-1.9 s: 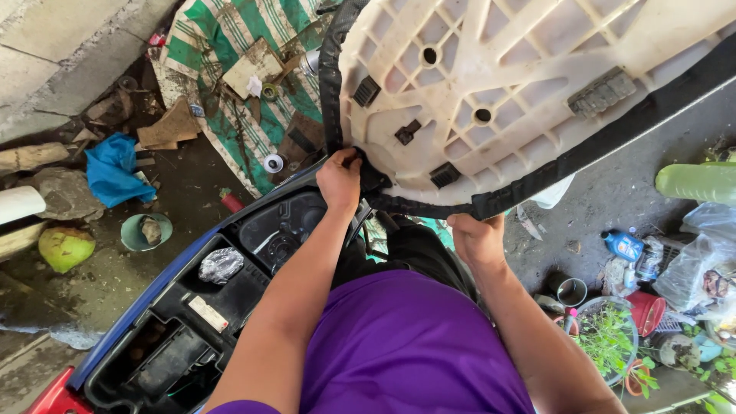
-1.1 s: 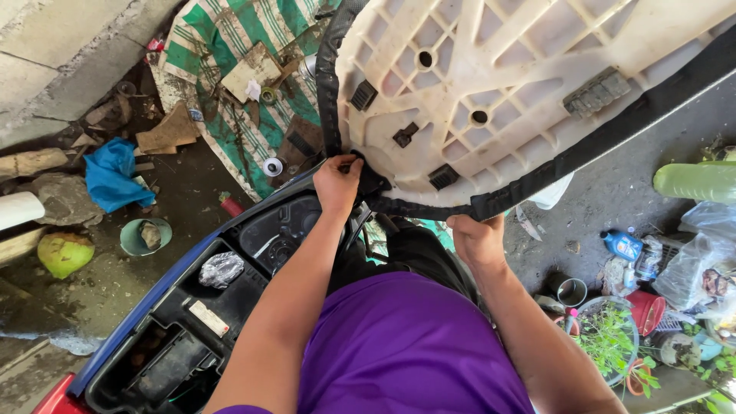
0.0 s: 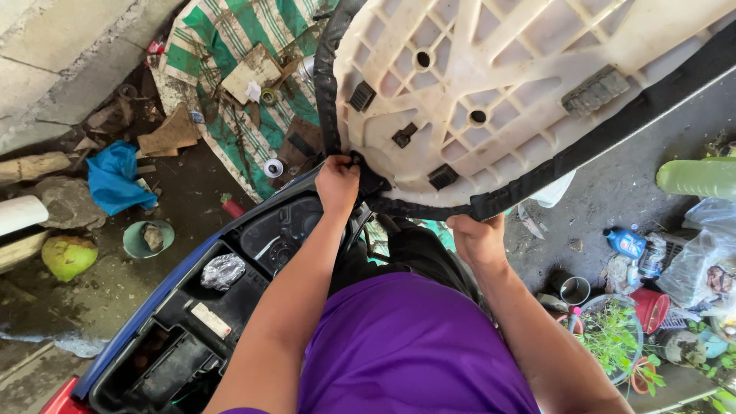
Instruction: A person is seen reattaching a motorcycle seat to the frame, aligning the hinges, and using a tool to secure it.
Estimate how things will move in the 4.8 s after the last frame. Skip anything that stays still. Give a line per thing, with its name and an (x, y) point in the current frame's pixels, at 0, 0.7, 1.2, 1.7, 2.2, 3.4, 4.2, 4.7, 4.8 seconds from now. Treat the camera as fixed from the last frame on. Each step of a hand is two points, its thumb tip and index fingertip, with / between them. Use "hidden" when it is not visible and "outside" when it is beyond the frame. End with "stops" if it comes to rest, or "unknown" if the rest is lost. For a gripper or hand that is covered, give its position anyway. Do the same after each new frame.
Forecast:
left hand: (350, 165)/(348, 163) (338, 157)/(347, 174) (339, 167)/(358, 159) (359, 186)/(368, 174) (369, 183)/(371, 184) (359, 176)/(361, 181) (370, 182)/(374, 178) stops

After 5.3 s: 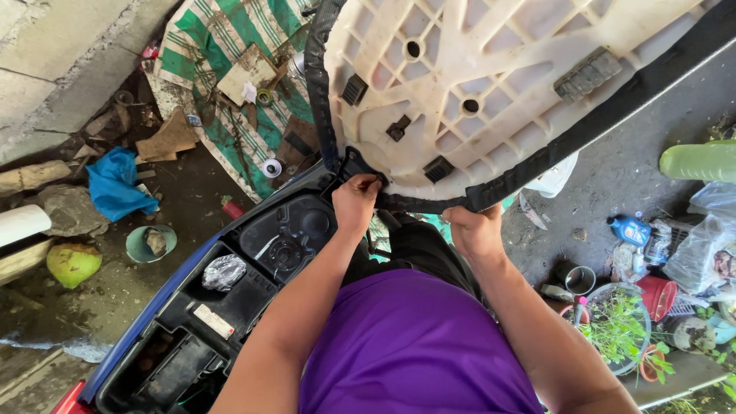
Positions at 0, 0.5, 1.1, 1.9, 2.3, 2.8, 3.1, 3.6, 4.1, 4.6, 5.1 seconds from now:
motorcycle seat with white plastic underside: (511, 52) (512, 52) (511, 54) (512, 53) (523, 48) (521, 51) (522, 66) (500, 67) (484, 57) (495, 54) (493, 50)
left hand: (377, 184)/(375, 180) (379, 184)/(377, 180) (380, 186)/(375, 177) (375, 183)/(368, 176) (379, 186)/(378, 184) (378, 184)/(376, 180) (376, 184)/(373, 176) (363, 173)/(347, 157) (361, 170)/(347, 159) (371, 178)/(373, 194) (365, 177)/(373, 191)
right hand: (440, 221)/(461, 175) (442, 220)/(463, 176) (441, 222)/(463, 174) (442, 220)/(464, 175) (451, 218)/(468, 174) (450, 219)/(466, 177) (449, 230)/(459, 197) (436, 229)/(449, 197) (436, 232)/(443, 209) (435, 224)/(449, 186) (438, 223)/(452, 183)

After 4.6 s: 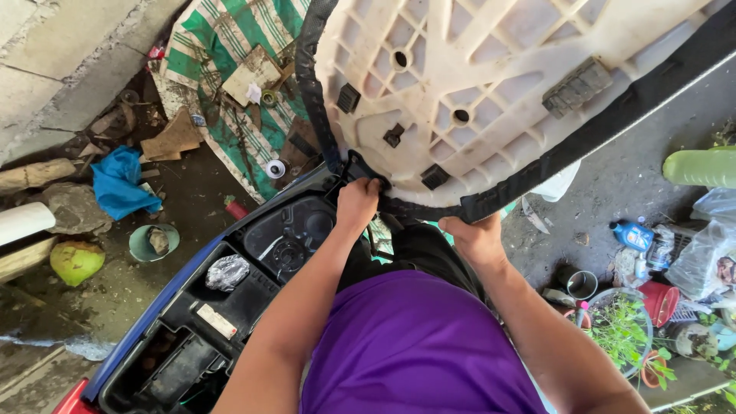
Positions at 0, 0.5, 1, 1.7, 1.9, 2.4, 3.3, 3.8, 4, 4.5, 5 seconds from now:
motorcycle seat with white plastic underside: (500, 58) (498, 54) (500, 44) (506, 42) (507, 45) (509, 44) (515, 26) (516, 26) (516, 26) (511, 30) (526, 36)

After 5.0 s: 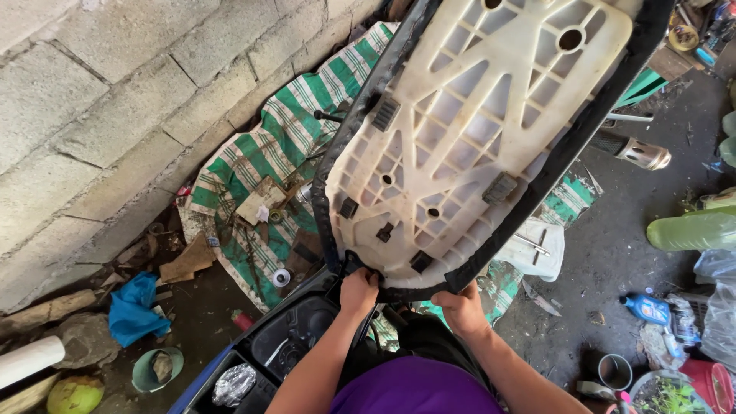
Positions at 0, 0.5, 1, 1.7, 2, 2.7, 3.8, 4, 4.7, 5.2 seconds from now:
motorcycle seat with white plastic underside: (471, 147) (475, 160) (471, 161) (469, 159) stops
left hand: (374, 276)/(371, 281) (348, 270)/(354, 273) (350, 259)/(354, 272) (345, 259)/(347, 271) stops

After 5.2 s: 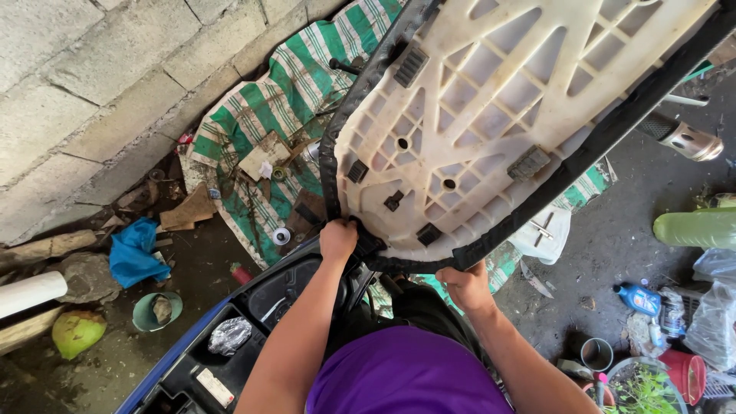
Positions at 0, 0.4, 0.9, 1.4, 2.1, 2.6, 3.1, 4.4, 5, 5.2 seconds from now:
left hand: (349, 222)/(352, 235) (352, 224)/(349, 228) (350, 223)/(353, 234) (349, 223)/(354, 238) (349, 223)/(355, 239) (352, 225)/(354, 240) (351, 224)/(351, 237) (351, 226)/(347, 235) (377, 250)/(370, 257) (376, 250)/(371, 257)
right hand: (436, 284)/(447, 248) (437, 285)/(447, 251) (438, 286)/(447, 254) (438, 284)/(448, 251) (436, 285)/(446, 250) (436, 285)/(447, 251) (436, 287)/(446, 254) (432, 288)/(441, 262) stops

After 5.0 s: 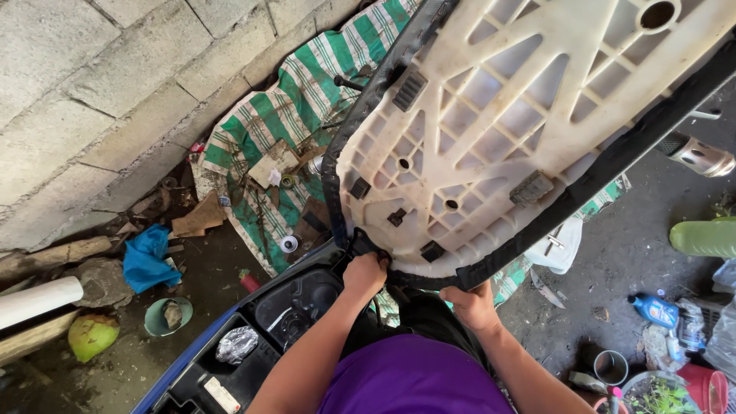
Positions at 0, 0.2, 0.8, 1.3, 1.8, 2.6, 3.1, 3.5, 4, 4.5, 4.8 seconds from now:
motorcycle seat with white plastic underside: (493, 145) (490, 144) (488, 149) (485, 140) (483, 141) (487, 144) (479, 137) (480, 154) (466, 144) (478, 137) (497, 138)
left hand: (384, 259)/(377, 267) (383, 260)/(378, 267) (386, 260)/(381, 265) (386, 255)/(378, 261) (379, 253)/(375, 262) (377, 254)/(375, 260) (380, 254)/(375, 262) (377, 253)/(376, 261) (379, 251)/(376, 264) (382, 253)/(376, 259) (377, 242)/(361, 243)
right hand: (438, 296)/(447, 275) (435, 299)/(443, 276) (436, 301)/(443, 287) (433, 295)/(440, 279) (434, 297)/(438, 280) (438, 302)/(441, 286) (432, 295)/(437, 281) (433, 304)/(436, 298) (428, 299)/(433, 281) (433, 293)/(441, 283) (439, 290)/(446, 273)

